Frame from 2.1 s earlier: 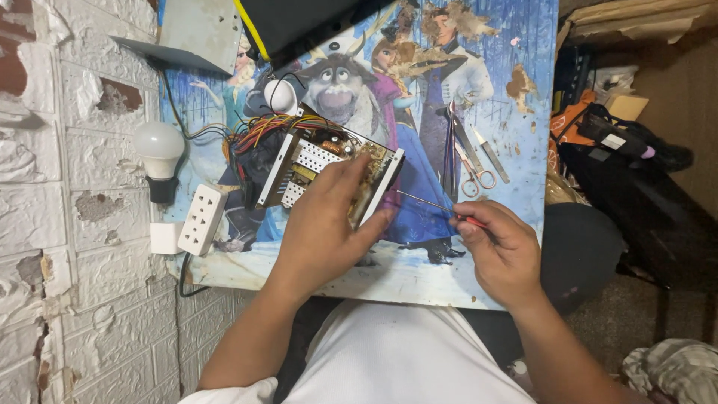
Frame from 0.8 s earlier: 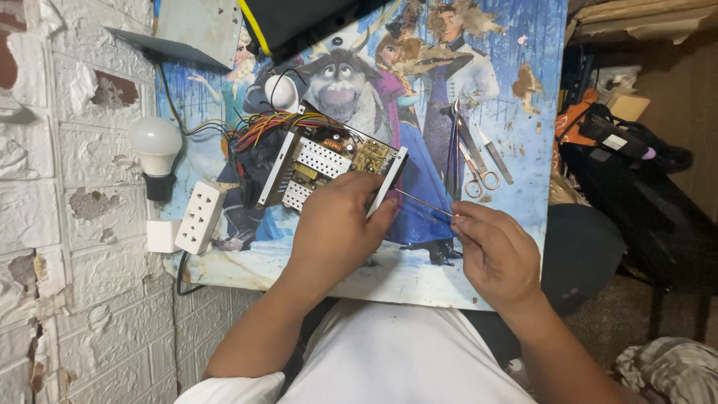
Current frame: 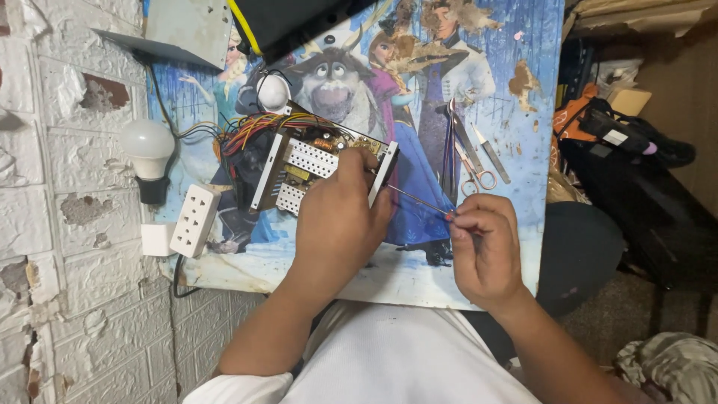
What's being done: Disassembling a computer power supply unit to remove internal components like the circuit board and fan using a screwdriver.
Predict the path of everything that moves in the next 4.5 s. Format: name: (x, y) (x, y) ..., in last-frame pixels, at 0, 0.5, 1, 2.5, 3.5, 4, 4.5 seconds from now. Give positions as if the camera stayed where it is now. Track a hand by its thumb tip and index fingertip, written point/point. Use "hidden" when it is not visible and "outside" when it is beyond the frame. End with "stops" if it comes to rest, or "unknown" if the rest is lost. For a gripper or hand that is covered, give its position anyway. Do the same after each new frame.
right hand: (463, 222)/(457, 220) (461, 212)/(470, 222) (464, 210)/(468, 201) (457, 219)/(459, 212) (469, 212)/(452, 203) (448, 205)/(451, 194) (447, 206)/(450, 198)

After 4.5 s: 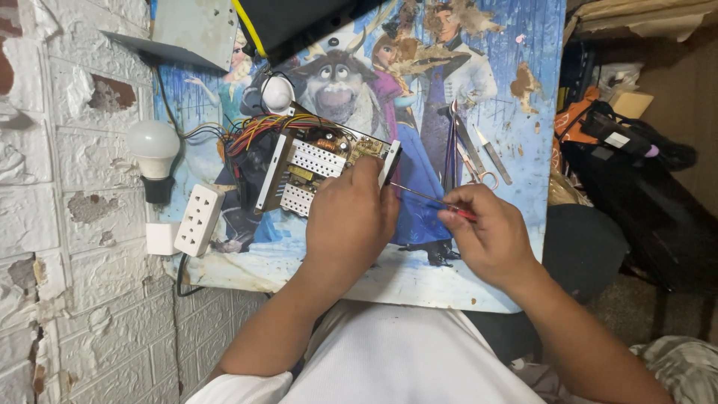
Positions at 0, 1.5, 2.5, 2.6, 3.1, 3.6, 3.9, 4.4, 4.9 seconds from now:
red-handled screwdriver: (444, 205) (450, 195) (452, 199) (451, 194) (451, 198) (450, 199) (433, 194) (403, 189) (408, 192)
right hand: (449, 207)/(452, 199) (466, 196)/(466, 191) (469, 196)/(477, 189) (463, 201)/(471, 195) (466, 199)/(478, 197) (468, 198)/(478, 190) (441, 204)/(436, 191) (429, 204)/(411, 191) (431, 206)/(414, 194)

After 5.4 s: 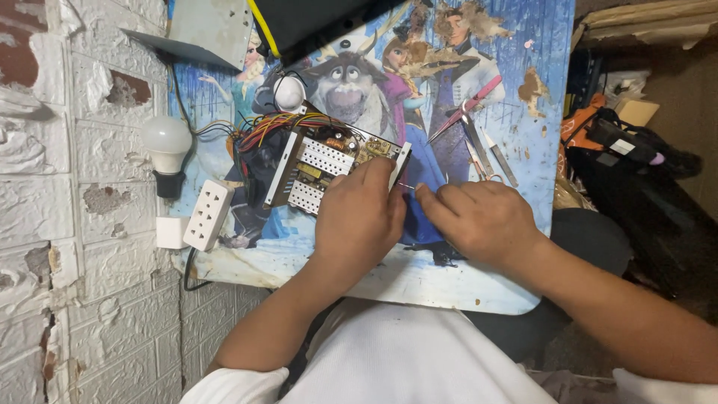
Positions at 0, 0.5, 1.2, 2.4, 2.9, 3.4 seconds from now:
red-handled screwdriver: (411, 187) (405, 185) (419, 190) (471, 210) stops
gray metal power supply cover: (204, 31) (204, 31) (204, 31) (208, 56) (201, 58) (192, 60)
left hand: (395, 190)/(393, 166) (396, 192)/(393, 166) (396, 189)/(394, 166) (157, 76)/(157, 63) unknown
right hand: (435, 204)/(419, 191) (432, 207)/(414, 188) (422, 194)/(412, 188) (468, 218)/(467, 202) stops

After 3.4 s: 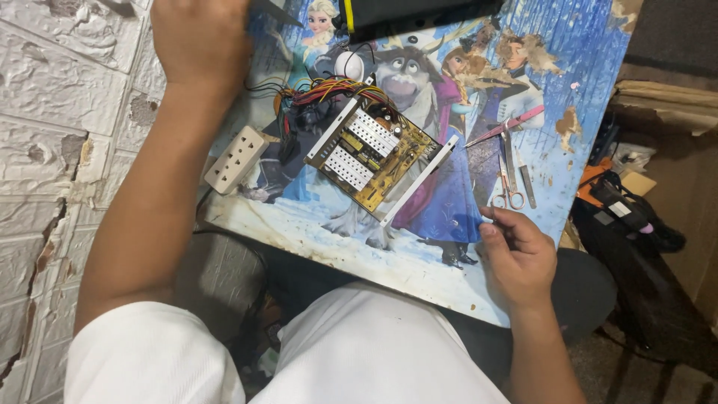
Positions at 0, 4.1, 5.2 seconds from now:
gray metal power supply cover: (273, 10) (568, 19) (568, 19)
left hand: (226, 30)/(238, 6) (427, 24)/(423, 22) (341, 98)/(328, 96)
right hand: (487, 226)/(489, 212) (487, 225)/(494, 208) (424, 184)/(478, 129)

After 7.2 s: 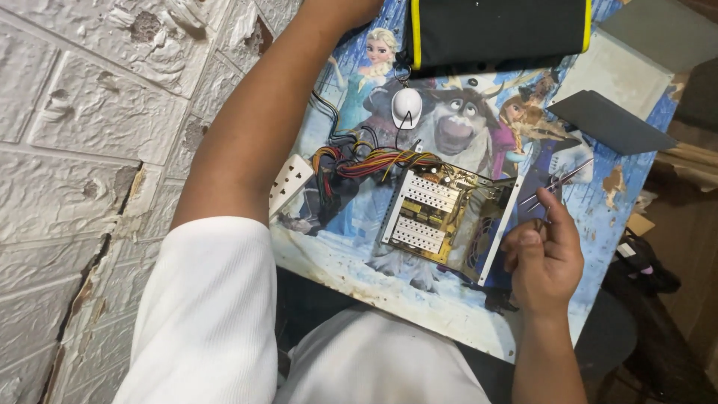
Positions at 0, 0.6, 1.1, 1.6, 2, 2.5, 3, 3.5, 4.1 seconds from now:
right hand: (531, 232)/(542, 193) (531, 230)/(537, 195) (526, 234)/(530, 199) (522, 230)/(526, 203) (520, 231)/(528, 205) stops

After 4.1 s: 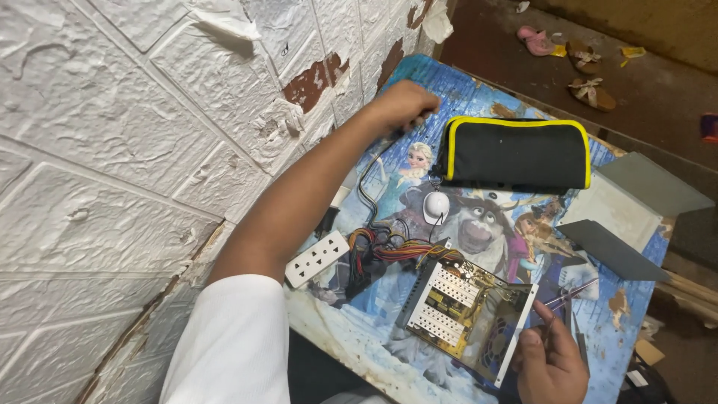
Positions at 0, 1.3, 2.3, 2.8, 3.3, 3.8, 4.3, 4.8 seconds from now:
black tool case with yellow trim: (516, 154) (516, 154) (516, 154) (516, 154) (516, 154) (501, 144) stops
left hand: (435, 106)/(433, 113) (424, 133)/(425, 141) (440, 114)/(427, 127) (452, 116)/(456, 114) (491, 86)/(490, 95) (611, 185)/(624, 205) (592, 213)/(601, 226) (631, 202)/(649, 224)
right hand: (531, 328)/(541, 306) (529, 328)/(541, 306) (536, 328)/(546, 306) (541, 331)/(552, 309) (535, 337)/(544, 312) (518, 347)/(528, 318) (509, 350)/(514, 318) (516, 352)/(526, 321)

